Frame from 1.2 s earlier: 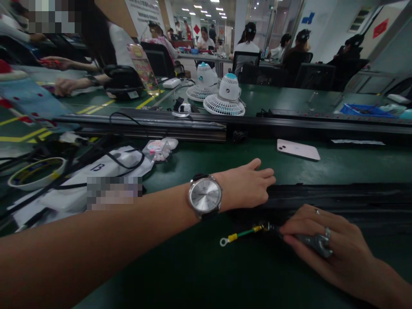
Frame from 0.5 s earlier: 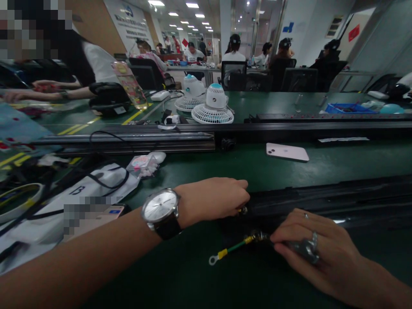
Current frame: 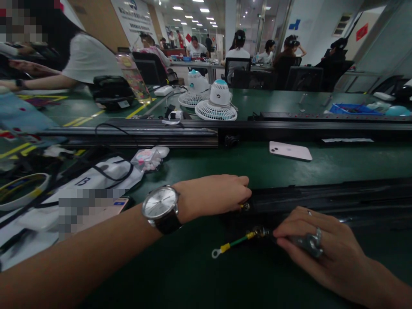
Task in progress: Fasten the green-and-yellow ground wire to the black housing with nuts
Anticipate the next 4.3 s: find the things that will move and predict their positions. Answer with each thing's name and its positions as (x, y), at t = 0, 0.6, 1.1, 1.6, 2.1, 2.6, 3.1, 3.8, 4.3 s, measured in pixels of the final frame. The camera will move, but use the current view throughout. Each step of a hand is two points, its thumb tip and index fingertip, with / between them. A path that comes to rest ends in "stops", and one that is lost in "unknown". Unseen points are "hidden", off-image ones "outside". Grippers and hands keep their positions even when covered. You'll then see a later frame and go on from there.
small metal wrench: (307, 245) (307, 241) (305, 238) (301, 233) (297, 223) (289, 216) (289, 216) (287, 214) (288, 212)
long black housing: (357, 228) (354, 228) (358, 229) (363, 233) (369, 235) (369, 240) (371, 243) (372, 249) (376, 247)
left hand: (240, 208)/(240, 206) (250, 210)/(248, 201) (250, 207)/(249, 206) (262, 215)/(259, 216) (265, 228)/(265, 231) (264, 230)/(261, 231) (265, 234)/(262, 231) (265, 236)/(264, 231) (266, 234)/(262, 234)
right hand: (283, 240)/(277, 241) (284, 240)/(276, 239) (284, 239)/(275, 238) (285, 235)/(273, 230) (282, 230)/(268, 230) (275, 229)/(261, 232) (276, 232)/(263, 235) (273, 234)/(262, 238) (275, 235)/(264, 233)

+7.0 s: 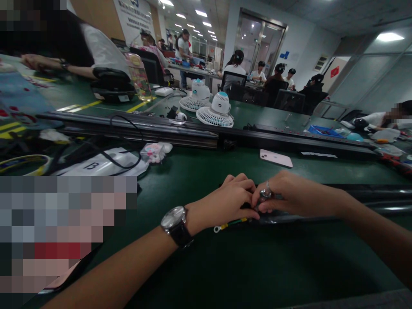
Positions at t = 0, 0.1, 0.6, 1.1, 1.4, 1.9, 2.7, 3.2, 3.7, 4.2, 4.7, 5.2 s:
small metal wrench: (265, 195) (264, 195) (269, 196) (268, 192) (267, 191) (266, 192) (266, 195) (262, 197) (257, 199) stops
long black housing: (332, 214) (332, 214) (325, 222) (322, 221) (321, 220) (319, 220) (320, 220) (321, 220) (323, 221) (325, 223) (341, 223) (346, 225)
left hand: (260, 221)/(254, 214) (259, 221)/(253, 215) (259, 219)/(254, 215) (258, 216)/(259, 214) (257, 214)/(259, 213) (256, 215)/(259, 215) (257, 219)/(254, 217) (258, 222)/(251, 218) (253, 223)/(250, 219) (251, 224)/(251, 219) (250, 218)/(251, 215) (248, 216)/(252, 215)
right hand: (259, 211)/(257, 214) (259, 211)/(257, 214) (259, 211)/(260, 216) (257, 206)/(257, 210) (256, 204)/(257, 209) (254, 204)/(256, 210) (259, 207)/(258, 214) (258, 209)/(254, 218) (255, 209)/(253, 220) (252, 212)/(249, 220) (253, 210)/(253, 217) (254, 212)/(249, 216)

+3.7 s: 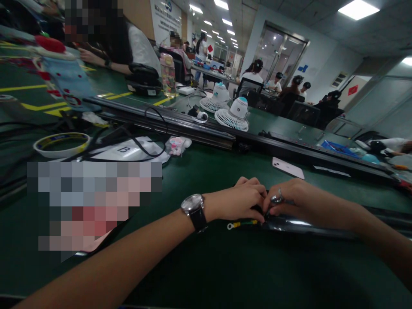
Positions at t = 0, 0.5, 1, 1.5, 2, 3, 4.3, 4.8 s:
long black housing: (341, 231) (343, 234) (359, 237) (365, 239) stops
left hand: (266, 224)/(263, 220) (264, 224)/(264, 220) (262, 219)/(264, 217) (261, 217)/(265, 216) (262, 216)/(267, 215) (263, 220)/(265, 216) (268, 229)/(265, 215) (265, 223)/(267, 218)
right hand: (272, 210)/(268, 220) (269, 211)/(265, 219) (270, 210)/(269, 217) (270, 212)/(265, 216) (272, 206)/(269, 209) (270, 211)/(267, 212) (272, 205)/(268, 214) (273, 205)/(270, 216)

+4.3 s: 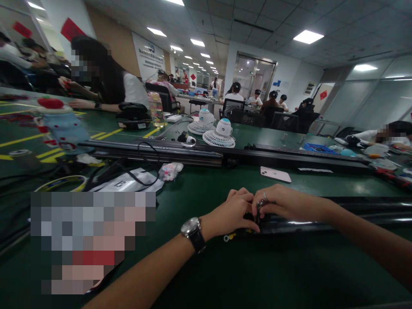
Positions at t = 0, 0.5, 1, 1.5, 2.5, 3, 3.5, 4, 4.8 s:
small metal wrench: (261, 204) (261, 206) (262, 207) (262, 205) (261, 204) (259, 213) (259, 208) (260, 203) (259, 201)
left hand: (262, 235)/(258, 223) (258, 230)/(260, 225) (260, 227)/(257, 222) (260, 228)/(254, 223) (261, 229)/(256, 219) (263, 233)/(256, 224) (260, 226)/(256, 220) (260, 225)/(256, 213) (261, 225)/(257, 214)
right hand: (259, 212)/(257, 220) (259, 211)/(258, 221) (265, 215)/(258, 219) (259, 216)/(254, 217) (260, 211)/(245, 207) (261, 212)/(255, 221) (261, 208)/(264, 226) (265, 215)/(242, 204) (256, 209)/(236, 199)

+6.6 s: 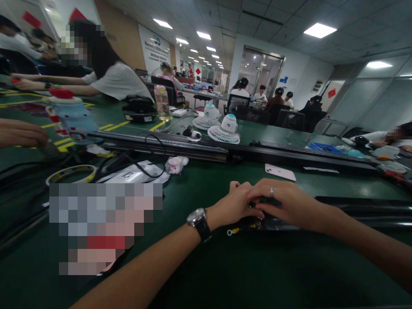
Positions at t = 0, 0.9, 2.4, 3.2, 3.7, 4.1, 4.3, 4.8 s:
small metal wrench: hidden (265, 196) (267, 197) (265, 203) (264, 205) stops
left hand: (264, 219)/(264, 204) (268, 219)/(265, 211) (270, 222)/(260, 216) (270, 226)/(260, 216) (268, 227)/(264, 216) (264, 224)/(261, 217) (264, 220)/(260, 216) (264, 220)/(258, 215)
right hand: (258, 206)/(245, 201) (260, 206)/(257, 200) (268, 204)/(268, 207) (269, 209)/(269, 212) (266, 212)/(269, 216) (269, 211)/(265, 212) (269, 210)/(268, 212) (268, 208)/(269, 211)

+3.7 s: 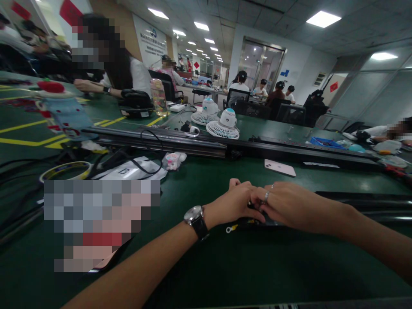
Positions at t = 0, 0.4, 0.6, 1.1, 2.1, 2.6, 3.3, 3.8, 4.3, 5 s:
small metal wrench: (262, 201) (262, 203) (262, 204) (260, 204) hidden hidden (269, 192) (269, 190) (271, 191) hidden
long black housing: (337, 219) (337, 219) (337, 219) (336, 219) (337, 219) (337, 220) (336, 220) (333, 215) (331, 212) (331, 212)
left hand: (266, 223)/(262, 212) (262, 220)/(259, 213) (262, 216)/(258, 212) (262, 216)/(256, 211) (261, 218)/(258, 213) (264, 224)/(262, 217) (271, 215)/(262, 206) (269, 213)/(260, 206) (270, 215)/(260, 209) (274, 220)/(261, 212)
right hand: (264, 208)/(267, 212) (267, 207)/(263, 208) (267, 206)/(265, 208) (266, 204)/(267, 207) (268, 206)/(268, 211) (268, 213)/(266, 228) (264, 203)/(260, 198) (263, 196)/(258, 194) (264, 198)/(260, 196) (268, 202)/(266, 207)

